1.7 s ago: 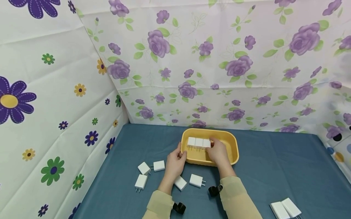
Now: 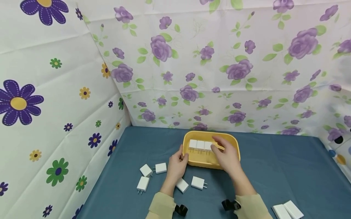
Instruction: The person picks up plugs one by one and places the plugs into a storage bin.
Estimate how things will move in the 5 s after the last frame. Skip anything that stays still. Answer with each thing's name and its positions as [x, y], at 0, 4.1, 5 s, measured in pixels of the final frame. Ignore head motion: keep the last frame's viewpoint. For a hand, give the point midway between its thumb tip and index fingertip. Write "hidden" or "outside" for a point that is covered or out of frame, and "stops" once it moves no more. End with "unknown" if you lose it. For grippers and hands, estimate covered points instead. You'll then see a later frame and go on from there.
white plug: [293, 210] hidden [234, 157]

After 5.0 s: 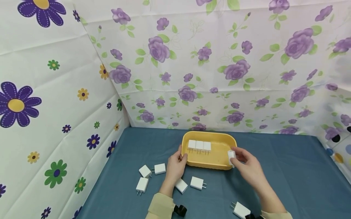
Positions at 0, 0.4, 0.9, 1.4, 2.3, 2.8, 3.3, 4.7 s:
white plug: [232, 156] [219, 147] [215, 146] stops
right hand: [227, 151] [215, 142] [212, 142] stops

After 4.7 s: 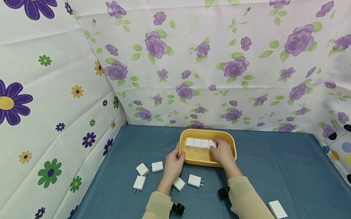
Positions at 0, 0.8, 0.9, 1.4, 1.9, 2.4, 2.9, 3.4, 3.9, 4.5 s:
right hand: [209, 142] [212, 138] [212, 139] [211, 141] [210, 142] [210, 141] [218, 135] [251, 155] [268, 187] [267, 199]

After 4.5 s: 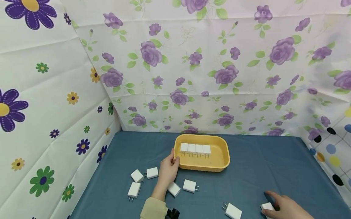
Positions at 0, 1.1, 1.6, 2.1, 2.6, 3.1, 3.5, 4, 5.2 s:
white plug: [268, 209] [268, 207] [266, 201] [256, 194] [245, 182] [231, 167] [220, 157] [212, 151] [212, 148]
right hand: [260, 202] [259, 202] [258, 196] [248, 188] [237, 176] [224, 162] [213, 153] [208, 148] [210, 148]

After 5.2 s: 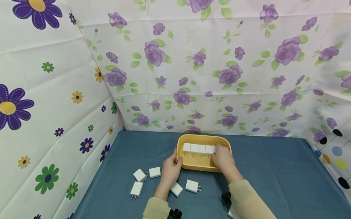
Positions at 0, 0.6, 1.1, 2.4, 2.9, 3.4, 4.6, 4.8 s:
white plug: [232, 213] [232, 213] [232, 213] [232, 213] [234, 214] [237, 214] [233, 207] [231, 205]
right hand: [213, 148] [212, 146] [214, 154] [229, 183] [226, 216] [225, 214] [225, 206] [224, 204]

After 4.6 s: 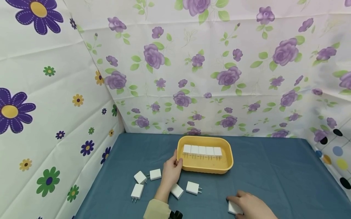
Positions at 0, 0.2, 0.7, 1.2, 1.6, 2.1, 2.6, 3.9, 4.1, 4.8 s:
white plug: [235, 208] [233, 206] [231, 203] [207, 166] [191, 155] [189, 157] [187, 159] stops
right hand: [227, 207] [225, 205] [223, 202] [200, 162] [186, 153] [185, 157] [184, 157] [184, 155] [184, 155] [187, 156]

